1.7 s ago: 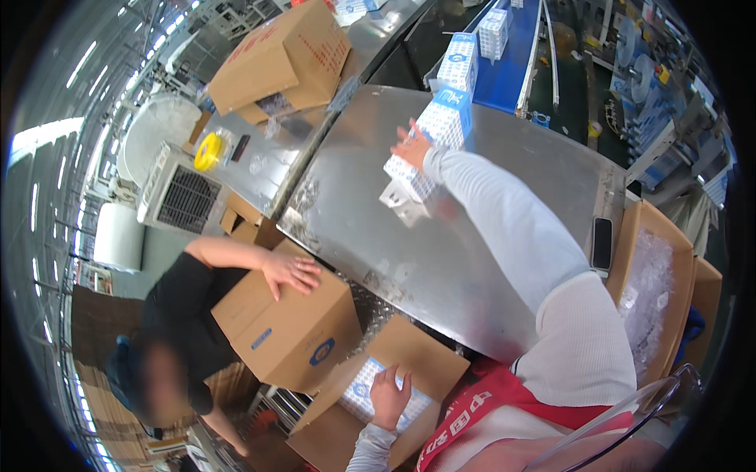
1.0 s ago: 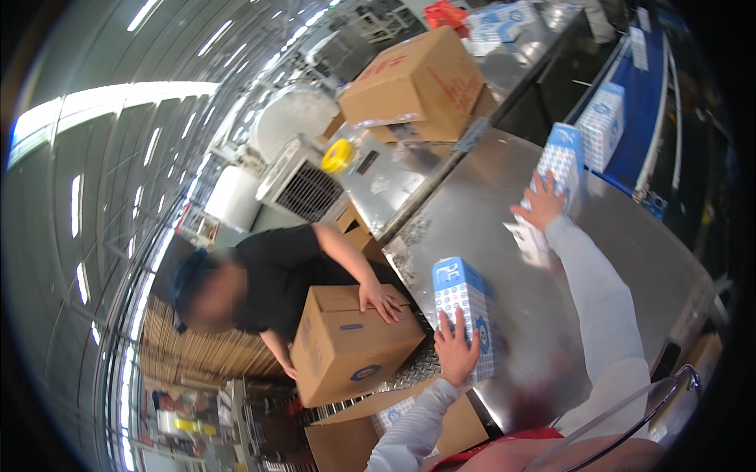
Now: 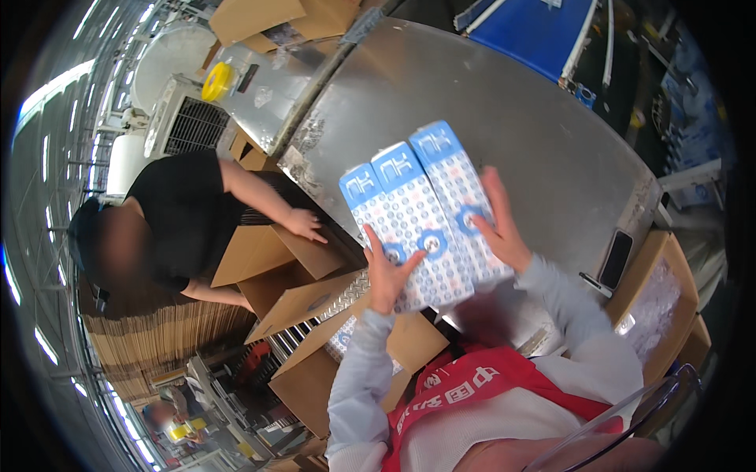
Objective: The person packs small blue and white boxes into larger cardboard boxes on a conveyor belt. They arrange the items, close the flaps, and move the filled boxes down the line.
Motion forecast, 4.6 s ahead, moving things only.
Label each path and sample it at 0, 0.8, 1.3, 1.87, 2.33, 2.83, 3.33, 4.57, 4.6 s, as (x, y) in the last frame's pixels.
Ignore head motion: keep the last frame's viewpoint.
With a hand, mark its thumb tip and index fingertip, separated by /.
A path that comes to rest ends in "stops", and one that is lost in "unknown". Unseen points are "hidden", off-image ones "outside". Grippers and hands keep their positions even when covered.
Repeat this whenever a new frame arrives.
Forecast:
cardboard carton: (348, 366) (348, 366) (348, 366) (348, 366) (348, 366) (348, 366) (342, 388) (339, 363) (331, 366)
blue and white tissue pack: (374, 230) (396, 254) (318, 378) (310, 374) (322, 372) (336, 349) (338, 351) hidden hidden
blue and white tissue pack: (422, 224) (462, 234) (361, 369) (361, 369) (361, 369) (358, 366) (358, 374) hidden hidden
blue and white tissue pack: (463, 203) (515, 227) (375, 394) (375, 394) (375, 394) (372, 391) (374, 394) hidden hidden
left hand: (426, 259)/(366, 229) (409, 298)/(408, 273) (290, 378)/(285, 368) (287, 390)/(274, 383) (301, 386)/(282, 373) (357, 377)/(335, 361) (318, 412)/(295, 406) (313, 360)/(292, 356) (306, 360)/(285, 357)
right hand: (474, 220)/(477, 188) (516, 275)/(518, 239) (439, 337)/(446, 315) (353, 368)/(324, 345) (347, 375)/(311, 372) (373, 359)/(364, 332) (426, 326)/(420, 309) (396, 334)/(401, 324) (386, 337)/(392, 326)

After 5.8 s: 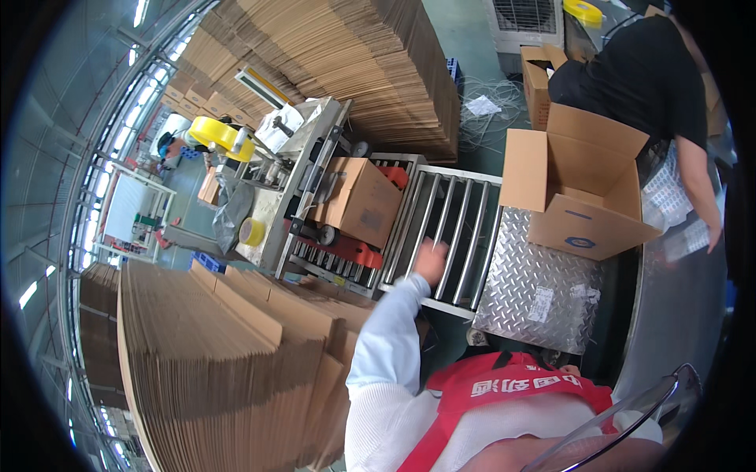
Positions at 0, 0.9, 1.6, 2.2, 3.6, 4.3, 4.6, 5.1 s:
cardboard carton: hidden (141, 416) (527, 277) (559, 290) (479, 280) (543, 293) (546, 303) (555, 288)
left hand: (446, 262)/(450, 249) (144, 349)/(138, 340) (236, 66)/(286, 36) (456, 260)/(417, 230) (389, 247)/(399, 248) (489, 281)/(482, 258) (491, 282)/(496, 273) (489, 281)/(489, 277)
right hand: (560, 368)/(561, 367) (572, 325)/(570, 327) (596, 335)/(620, 306) (631, 316)/(644, 293) (553, 300)/(546, 294) (496, 328)/(503, 304) (590, 330)/(616, 315) (606, 312)/(615, 312)

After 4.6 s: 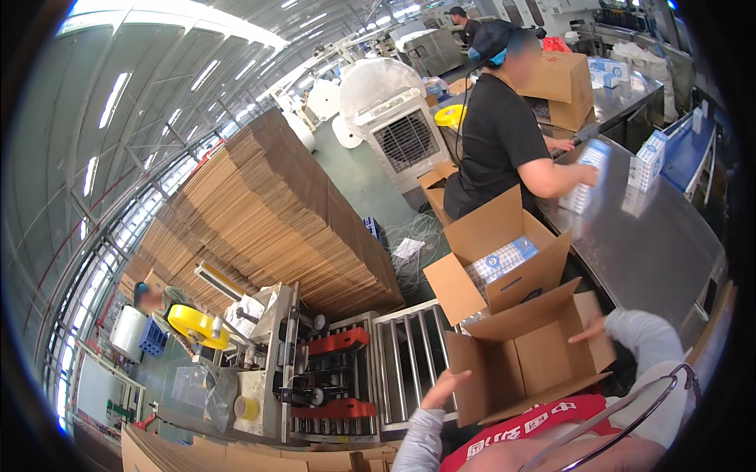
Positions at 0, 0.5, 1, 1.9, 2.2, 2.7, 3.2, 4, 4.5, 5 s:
cardboard carton: (528, 354) (528, 341) (541, 343) (537, 334) (541, 334) (533, 335) (529, 338) (533, 354) (522, 358) (517, 359)
left hand: (469, 371)/(470, 363) (469, 375)/(468, 374) (697, 251)/(674, 183) (567, 356)/(551, 335) (576, 347)/(561, 331) (572, 351)/(557, 337) (571, 355)/(558, 342) (583, 355)/(574, 340) (579, 358)/(572, 342) (583, 360)/(571, 349)
right hand: (582, 339)/(595, 310) (586, 318)/(594, 311) (576, 325)/(585, 324) (582, 328)/(591, 329) (586, 333)/(595, 331) (588, 333)/(592, 333) (591, 332)/(591, 333) (597, 337)/(607, 328) (594, 338)/(600, 332) (598, 321)/(599, 310)

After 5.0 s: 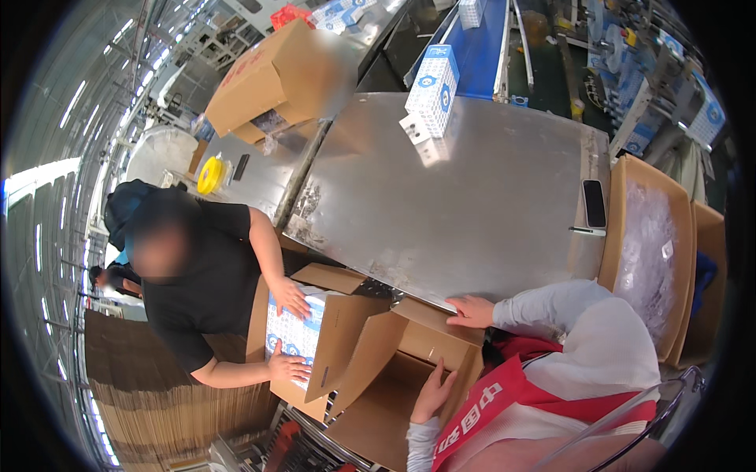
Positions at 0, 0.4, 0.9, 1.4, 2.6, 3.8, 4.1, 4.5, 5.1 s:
blue and white tissue pack: (432, 92) (433, 96) (440, 96) (439, 185) (389, 356) hidden hidden hidden hidden
blue and white tissue pack: (471, 12) (471, 12) (471, 12) (471, 12) (389, 210) (428, 387) (438, 381) (408, 382) (408, 382)
blue and white tissue pack: hidden hidden hidden hidden hidden (410, 126) (410, 126) (431, 109) (447, 230)
left hand: (455, 374)/(440, 361) (430, 361)/(418, 348) (446, 318)/(436, 302) (455, 274)/(419, 246) (412, 413)/(368, 399) (458, 395)/(447, 390) (454, 395)/(440, 391) (431, 353)/(422, 348) (448, 286)/(397, 252)
right hand: (449, 327)/(447, 306) (412, 154)/(397, 150) (419, 156)/(413, 153) (432, 207)/(419, 191) (418, 214)/(397, 184) (441, 361)/(422, 359) (419, 337)/(407, 336) (424, 169)/(416, 165) (633, 258)/(645, 245)

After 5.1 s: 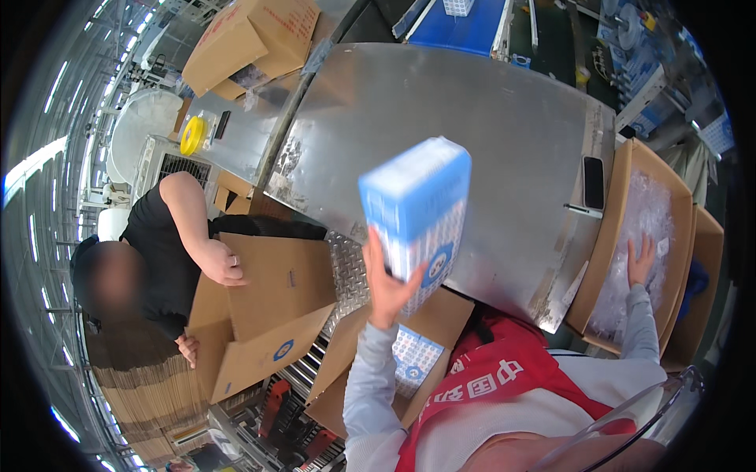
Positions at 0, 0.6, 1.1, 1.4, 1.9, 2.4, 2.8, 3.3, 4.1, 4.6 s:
blue and white tissue pack: (416, 218) (365, 357) (365, 338) (367, 340) (367, 340) (367, 340) (367, 340) (367, 340) hidden hidden
clear plastic hooks: hidden hidden hidden (635, 287) (434, 366) hidden hidden hidden hidden hidden
blue and white tissue pack: hidden hidden hidden (409, 106) (409, 106) (409, 106) (409, 106) (409, 106) (381, 192) (360, 195)
blue and white tissue pack: hidden hidden hidden hidden hidden hidden hidden (414, 41) (413, 60) (407, 181)
left hand: (425, 264)/(370, 227) (382, 365)/(374, 344) (414, 348)/(383, 320) (408, 358)/(385, 332) (392, 373)/(387, 340) (365, 366)/(345, 353) (357, 367)/(346, 354) (389, 325)/(385, 316) (403, 207)/(369, 188) (415, 232)/(382, 216)
right hand: (630, 247)/(643, 235) (616, 275)/(622, 258) (612, 286)/(617, 263) (628, 288)/(635, 272) (443, 378)/(431, 350) (400, 365)/(371, 332) (534, 245)/(528, 230) (495, 189)/(479, 157) (385, 97)/(390, 81) (408, 198)/(391, 179)

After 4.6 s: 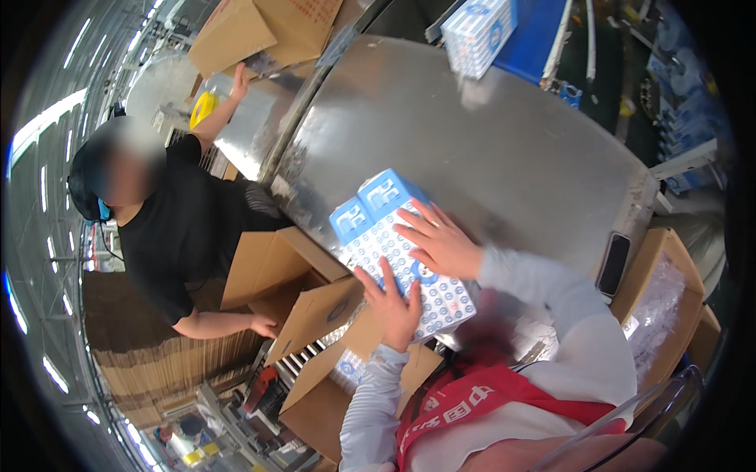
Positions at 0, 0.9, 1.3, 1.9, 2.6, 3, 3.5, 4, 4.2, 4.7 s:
blue and white tissue pack: (360, 242) (421, 297) (424, 306) (292, 415) (312, 392) (318, 386) (324, 400) stops
blue and white tissue pack: (416, 250) (468, 295) (471, 296) (354, 420) (349, 403) (349, 403) (349, 403) (348, 412) stops
blue and white tissue pack: (478, 33) (514, 290) (518, 292) (375, 450) (359, 430) (359, 432) (370, 424) (371, 425) (386, 408) (382, 412)
left hand: (416, 284)/(384, 261) (450, 319)/(406, 288) (428, 312)/(429, 296) (275, 429)/(271, 407) (341, 389)/(324, 365) (344, 384)/(331, 363) (371, 414)/(363, 403) (370, 435)/(365, 423) (378, 423)/(375, 410) (352, 420)/(325, 405)
right hand: (415, 248)/(400, 224) (525, 296)/(526, 277) (522, 294)/(519, 274) (451, 435)/(442, 411) (377, 419)/(378, 395) (380, 424)/(382, 397) (382, 415)/(379, 394) (390, 402)/(382, 384) (411, 386)/(391, 376) (401, 365)/(390, 334)

